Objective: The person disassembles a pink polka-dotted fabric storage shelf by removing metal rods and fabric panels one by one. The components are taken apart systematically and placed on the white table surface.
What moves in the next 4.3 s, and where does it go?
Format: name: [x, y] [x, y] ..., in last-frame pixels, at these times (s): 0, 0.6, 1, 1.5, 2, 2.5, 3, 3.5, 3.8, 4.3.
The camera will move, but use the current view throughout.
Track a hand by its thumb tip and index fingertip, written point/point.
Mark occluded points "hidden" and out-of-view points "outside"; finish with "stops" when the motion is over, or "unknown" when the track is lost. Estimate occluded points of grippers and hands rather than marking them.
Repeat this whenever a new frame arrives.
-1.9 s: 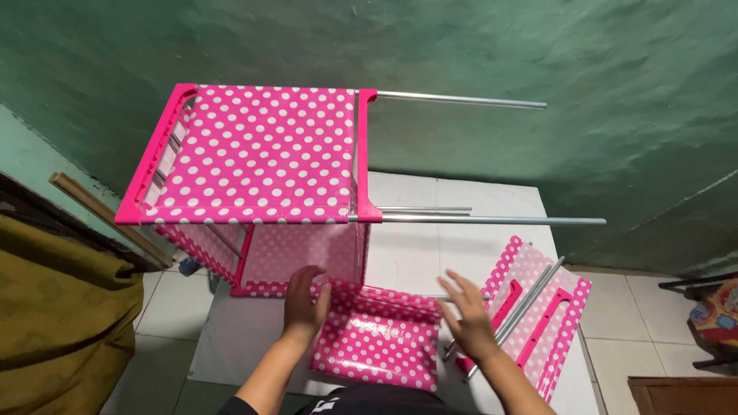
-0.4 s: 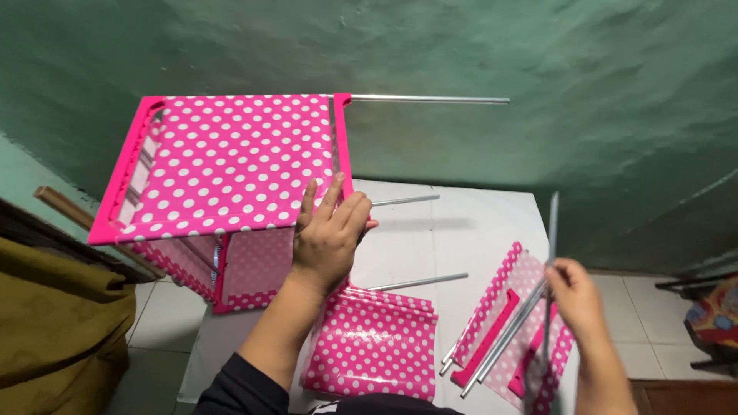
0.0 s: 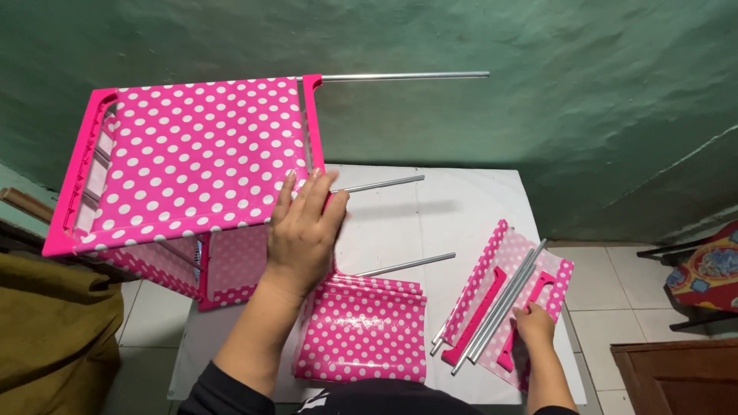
pink polka-dot fabric shelf: [202, 184] [213, 191] [215, 189] [217, 198] [271, 142] [287, 188] [274, 184] [258, 179] [266, 184] [275, 187]
silver metal rod: [405, 76] [405, 76] [405, 76] [405, 76] [405, 76] [405, 76] [499, 99] [498, 84] [480, 85] [480, 85]
left hand: [346, 211]/[341, 196] [350, 203]/[350, 189] [346, 204]/[353, 186] [71, 240]/[45, 237] [120, 182]/[108, 163] [148, 189]/[134, 178] [406, 231]/[390, 207] [397, 242]/[374, 221] [391, 240]/[383, 191] [383, 230]/[388, 195]
right hand: [512, 304]/[528, 299] [444, 197]/[451, 166] [407, 173]/[383, 181] [321, 207]/[311, 174] [396, 201]/[388, 156] [405, 222]/[394, 194] [430, 118]/[443, 101] [422, 108]/[459, 121] [438, 127]/[450, 100] [384, 262]/[391, 240]

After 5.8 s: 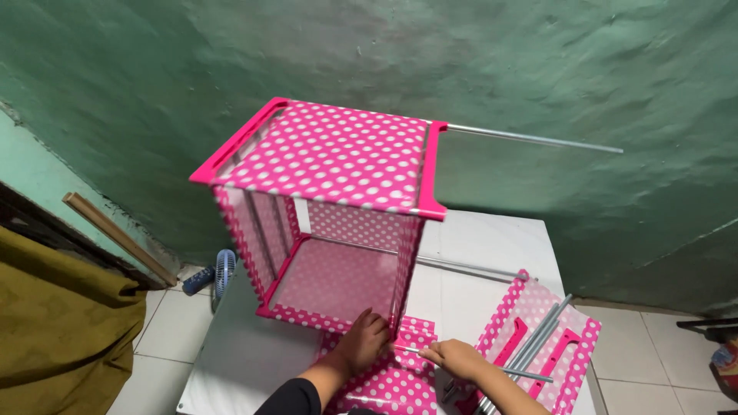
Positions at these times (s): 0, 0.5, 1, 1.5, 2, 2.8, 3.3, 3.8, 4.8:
pink polka-dot fabric shelf: [329, 207] [316, 202] [338, 210] [331, 219] [328, 216] [312, 223] [314, 225] [318, 214] [317, 240]
silver metal rod: [475, 363] [493, 359] [508, 343] [506, 326] [558, 312] [542, 322] hidden hidden hidden
silver metal rod: [475, 269] [475, 269] [475, 269] [475, 269] [475, 269] [475, 269] [469, 282] [485, 313] [514, 359]
left hand: [393, 345]/[390, 334] [388, 340]/[402, 326] [402, 342]/[410, 326] [411, 343]/[415, 329] [402, 346]/[406, 331] [394, 350]/[404, 333] [394, 361]/[399, 345] [387, 326]/[383, 307] [401, 360]/[398, 338]
right hand: [420, 351]/[433, 359] [426, 350]/[433, 345] [433, 347]/[450, 343] [436, 343]/[455, 347] [489, 313]/[494, 319] [526, 324]/[548, 311] [430, 307]/[433, 285] [427, 339]/[430, 336] [424, 362]/[441, 364]

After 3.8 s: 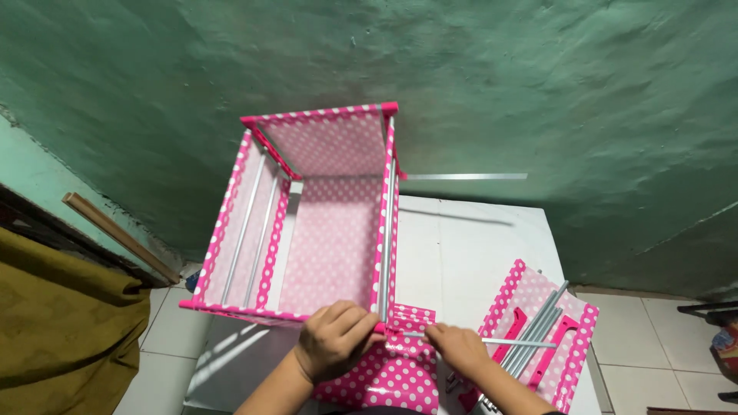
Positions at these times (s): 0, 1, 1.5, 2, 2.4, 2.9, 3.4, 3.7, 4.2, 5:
pink polka-dot fabric shelf: [309, 219] [314, 241] [316, 230] [326, 245] [324, 241] [327, 242] [331, 244] [327, 246] [327, 246] [321, 247]
silver metal rod: [475, 339] [505, 395] [558, 354] [533, 353] hidden hidden hidden hidden hidden hidden
left hand: [382, 335]/[377, 315] [401, 363]/[397, 341] [395, 355]/[390, 347] [409, 390]/[419, 384] [398, 332]/[392, 320] [396, 339]/[393, 324] [401, 344]/[397, 330] [404, 345]/[399, 333] [403, 344]/[401, 329] [391, 341]/[389, 327]
right hand: [427, 341]/[431, 337] [424, 365]/[442, 366] [549, 301]/[538, 301] [523, 327]/[539, 322] [475, 301]/[474, 294] [403, 291]/[396, 294] [408, 282]/[411, 299] [403, 281]/[411, 293] [406, 277]/[414, 287] [401, 276]/[388, 283]

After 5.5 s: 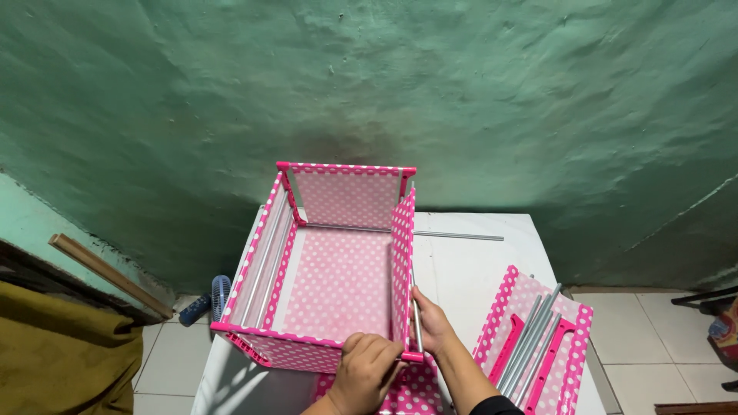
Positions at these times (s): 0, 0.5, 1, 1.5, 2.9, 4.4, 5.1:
silver metal crossbar rod: [416, 311] [418, 317] hidden hidden [531, 352] hidden hidden
left hand: [402, 362]/[401, 345] [408, 368]/[408, 353] [416, 374]/[416, 357] [418, 370]/[418, 353] [406, 376]/[403, 355] [407, 371]/[408, 358] [418, 363]/[416, 338]
right hand: [418, 285]/[414, 301] [410, 295]/[401, 303] [417, 293]/[410, 304] [420, 293]/[412, 303] [510, 364]/[537, 360] [412, 316]/[424, 334] [469, 305]/[467, 295]

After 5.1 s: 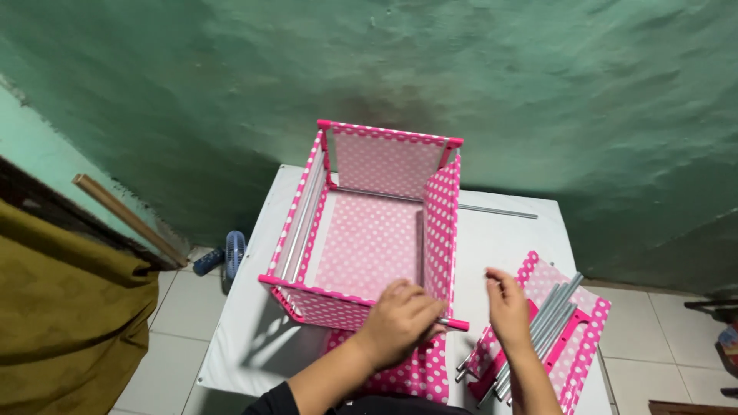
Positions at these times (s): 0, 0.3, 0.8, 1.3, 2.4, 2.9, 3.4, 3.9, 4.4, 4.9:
pink polka-dot fabric shelf: [369, 228] [373, 229] [395, 234] [399, 226] [375, 241] [386, 245] [384, 220] [380, 225] [376, 231] [378, 240]
left hand: [442, 328]/[443, 303] [290, 251]/[278, 243] [312, 246]/[308, 255] [320, 241]/[316, 247] [297, 246]/[295, 239] [323, 278]/[308, 244] [358, 264]/[359, 255] [343, 307]/[355, 291] [329, 330]/[334, 310] [371, 342]/[364, 334]
right hand: [490, 280]/[489, 271] [359, 313]/[359, 277] [313, 302]/[334, 298] [323, 321]/[344, 312] [443, 364]/[440, 347] [449, 367]/[449, 352] [507, 292]/[503, 272] [454, 310]/[446, 313] [444, 316]/[433, 309] [442, 318]/[430, 308]

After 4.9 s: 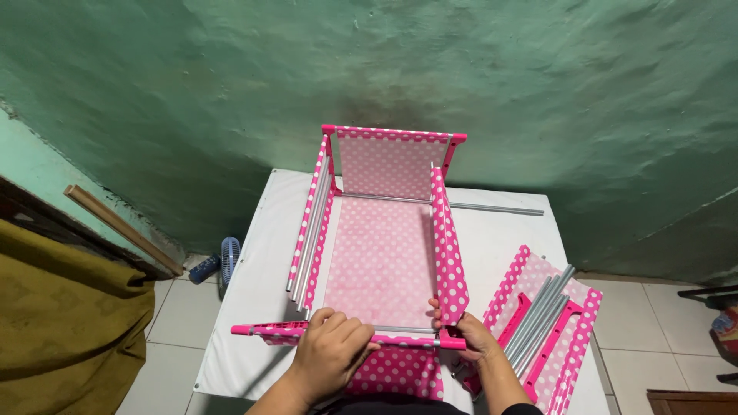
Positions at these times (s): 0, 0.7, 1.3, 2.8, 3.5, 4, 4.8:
pink polka-dot fabric shelf: [375, 240] [366, 225] [367, 263] [366, 256] [368, 245] [364, 228] [378, 224]
silver metal rod: [495, 209] [495, 209] [495, 209] [495, 209] [517, 192] [551, 163] [624, 163]
left hand: [376, 344]/[368, 336] [373, 300]/[361, 299] [373, 376]/[358, 366] [282, 304]/[254, 273] [256, 311]/[243, 297] [381, 259]/[371, 214] [456, 146]/[456, 135]
right hand: [443, 314]/[430, 305] [447, 308]/[445, 310] [432, 364]/[422, 350] [459, 249]/[490, 226] [484, 226]/[485, 212] [496, 204]/[496, 202] [530, 218]/[541, 218]

